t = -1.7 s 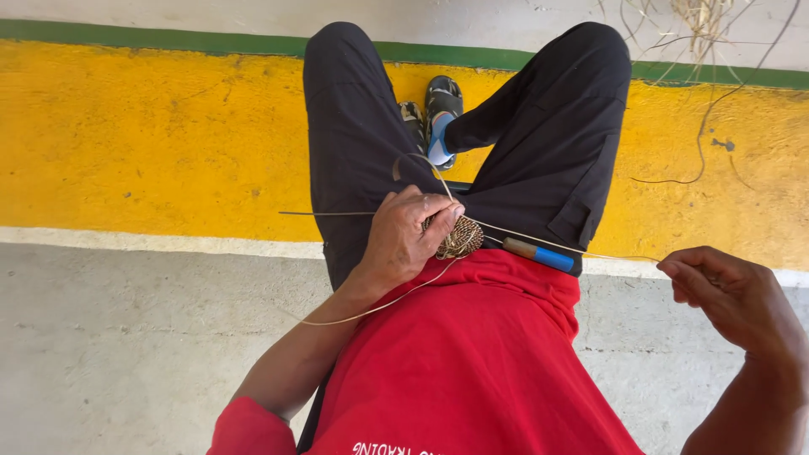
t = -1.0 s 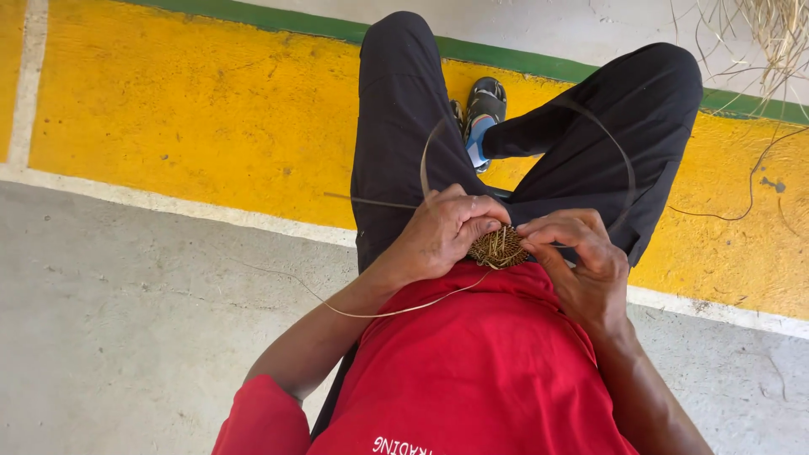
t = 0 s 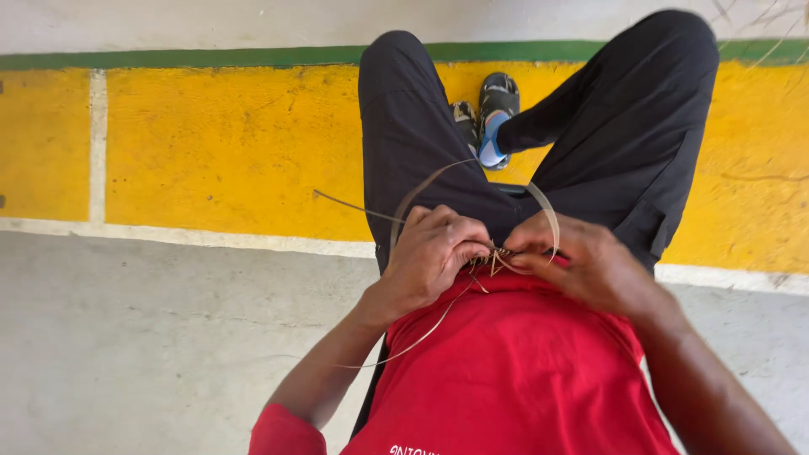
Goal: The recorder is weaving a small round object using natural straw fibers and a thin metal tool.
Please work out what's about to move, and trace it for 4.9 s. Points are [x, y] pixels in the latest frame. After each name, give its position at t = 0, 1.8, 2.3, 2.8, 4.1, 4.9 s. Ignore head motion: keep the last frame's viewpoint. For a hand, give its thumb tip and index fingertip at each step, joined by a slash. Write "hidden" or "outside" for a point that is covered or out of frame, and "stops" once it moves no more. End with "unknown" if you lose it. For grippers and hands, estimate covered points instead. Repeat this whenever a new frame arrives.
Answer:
long straw weaving strand: [474, 161] hidden hidden hidden [597, 157] [482, 205]
left hand: [484, 251]/[483, 241] [488, 249]/[498, 243] [490, 248]/[499, 245] [499, 246]/[496, 236] [490, 249]/[501, 214] [477, 236]/[488, 230]

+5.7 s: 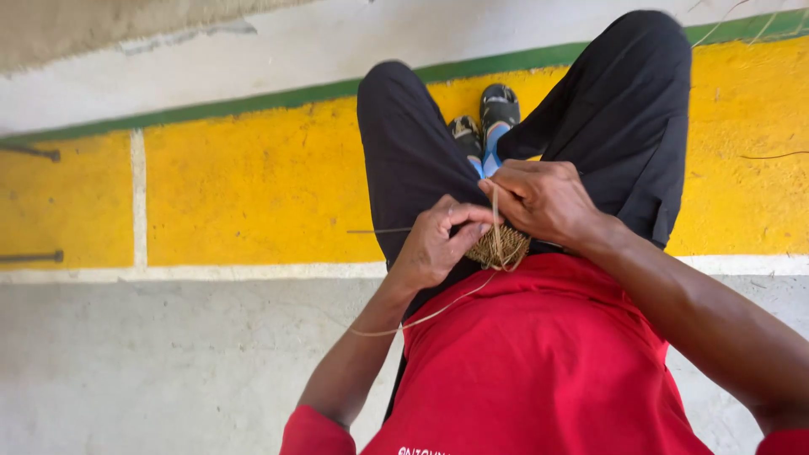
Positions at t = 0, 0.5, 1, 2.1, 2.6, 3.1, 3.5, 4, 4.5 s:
long straw weaving strand: [496, 209] [494, 184] hidden [601, 138] [596, 294] [538, 345] [498, 256] [486, 130] [489, 190]
right hand: [483, 186]/[501, 190] [488, 141]/[503, 146] unknown

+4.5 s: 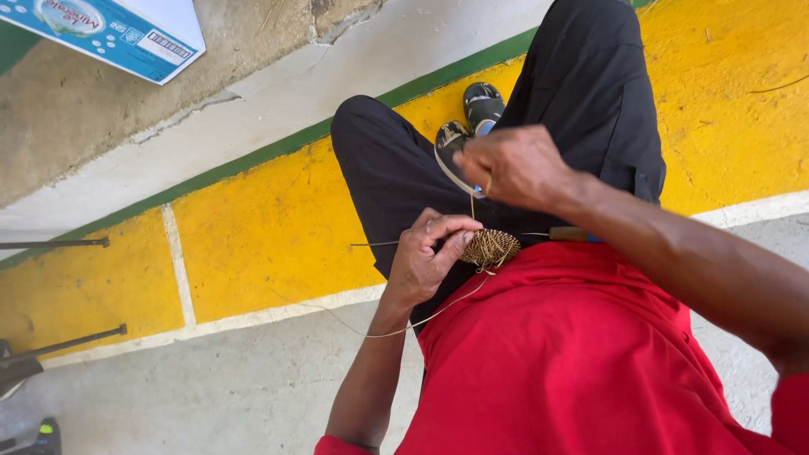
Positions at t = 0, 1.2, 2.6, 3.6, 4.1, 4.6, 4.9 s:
long straw weaving strand: [471, 200] [529, 86] [541, 93] [469, 183] [493, 132] [493, 90] [493, 58]
left hand: [468, 235]/[475, 223] [479, 224]/[487, 214] [480, 228]/[491, 216] [471, 242]/[480, 227] [469, 237]/[479, 226] [468, 230]/[474, 222] [470, 225]/[480, 213]
right hand: [461, 164]/[487, 172] [508, 229]/[502, 221] [509, 213]/[506, 213] [500, 112]/[494, 107] [506, 20]/[534, 48] unknown

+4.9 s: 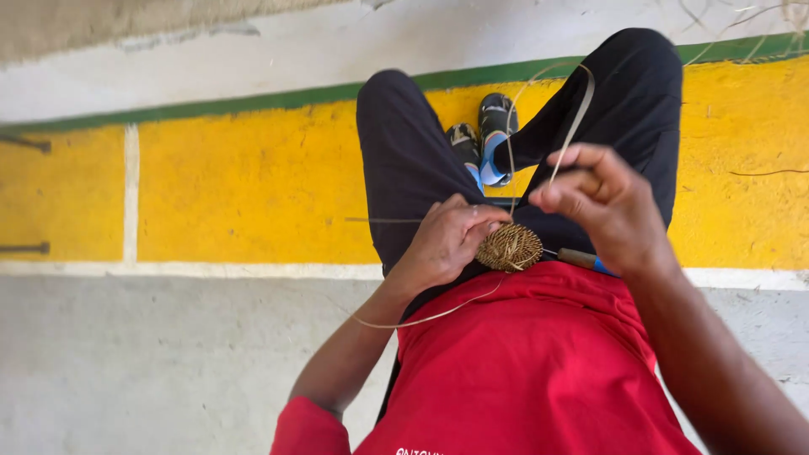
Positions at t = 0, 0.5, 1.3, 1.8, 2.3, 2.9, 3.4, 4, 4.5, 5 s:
small round woven straw piece: [509, 246] [509, 250] [517, 254] [518, 253] [517, 256] [512, 258] [483, 251] [470, 262] [476, 266] [479, 259]
long straw weaving strand: [575, 66] [623, 127] [562, 341] [527, 195] [538, 132] [512, 199] [542, 242] [533, 269] [541, 247] [548, 221]
left hand: [495, 228]/[507, 219] [501, 233]/[516, 221] [506, 246]/[525, 231] [507, 240]/[518, 228] [503, 238]/[515, 226] [502, 235]/[511, 226] [476, 244]/[488, 230] [452, 273]/[448, 260] [475, 270]/[466, 255] [473, 246]/[476, 241]
right hand: [556, 190]/[560, 165] [521, 243]/[522, 233] [530, 218]/[520, 202] [566, 172]/[561, 170] [580, 120]/[578, 122] [516, 159]/[542, 171] [510, 255]/[510, 237] [495, 283]/[501, 272] [497, 274]/[502, 264] [500, 250]/[501, 241]

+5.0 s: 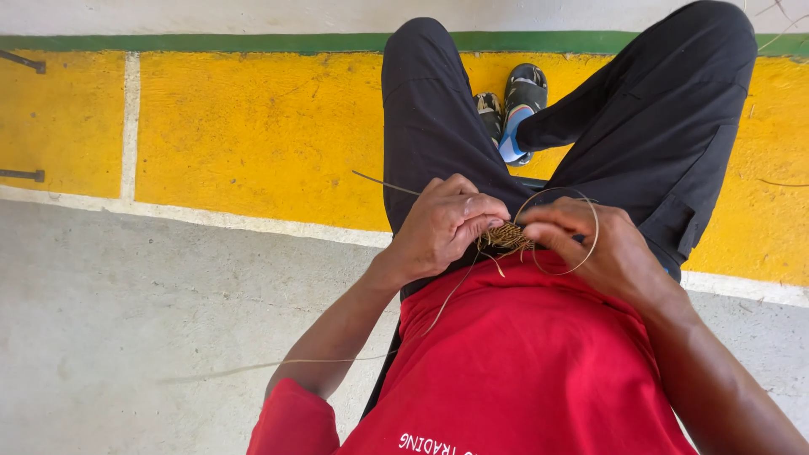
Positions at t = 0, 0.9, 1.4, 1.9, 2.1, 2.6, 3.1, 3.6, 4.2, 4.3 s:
long straw weaving strand: [588, 205] [665, 143] [633, 122] [638, 116] [637, 121] [588, 292] [547, 150] [536, 171] [541, 164] [526, 164]
left hand: [500, 222]/[504, 216] [510, 204]/[527, 203] [511, 202]/[527, 200] [512, 204]/[529, 201] [510, 204]/[528, 200] [503, 213]/[523, 206] stops
right hand: [529, 229]/[530, 220] [690, 122]/[690, 124] [537, 220]/[540, 209] [537, 218]/[539, 210] [534, 218]/[535, 210] [540, 221]/[537, 207] [576, 127]/[573, 121] [567, 119]/[581, 133] [538, 116]/[563, 139] [530, 112]/[561, 134]

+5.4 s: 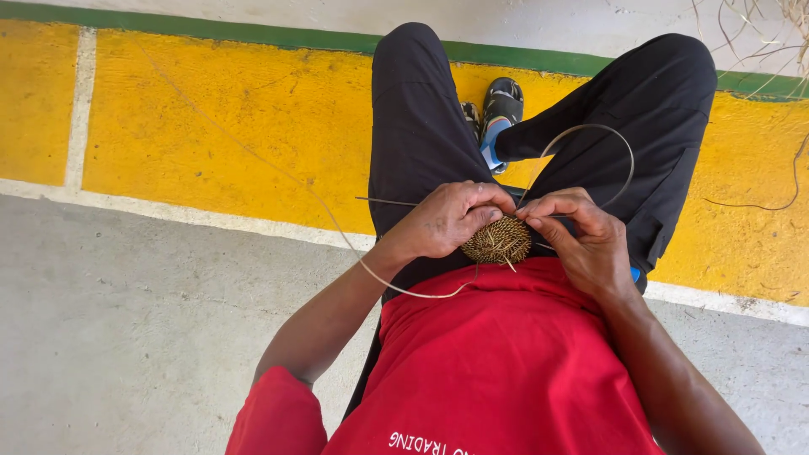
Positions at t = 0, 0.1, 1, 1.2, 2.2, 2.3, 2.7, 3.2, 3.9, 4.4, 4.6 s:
small round woven straw piece: [497, 238] [496, 239] [490, 239] [489, 239] [491, 241] [492, 243] [499, 248] [501, 260] [500, 239] [504, 243] [499, 252]
long straw weaving strand: [604, 126] [606, 127] [606, 157] [607, 158] [605, 169] [605, 166] [565, 321] [510, 320] [522, 238] [520, 249] [504, 199]
left hand: [500, 214]/[510, 209] [500, 213]/[510, 209] [498, 213]/[508, 206] [498, 213]/[508, 207] [496, 218]/[508, 210] [496, 220]/[507, 212] [493, 235]/[511, 229] [486, 256]/[509, 246] [498, 228]/[505, 223] stops
right hand: [533, 221]/[533, 213] [533, 219]/[534, 211] [514, 228]/[518, 217] [513, 227]/[518, 220] [507, 230]/[511, 223] [507, 231]/[512, 223] [528, 229]/[518, 222] [515, 216]/[513, 212] [512, 209]/[544, 226] [518, 179]/[533, 193] [547, 129]/[559, 155]

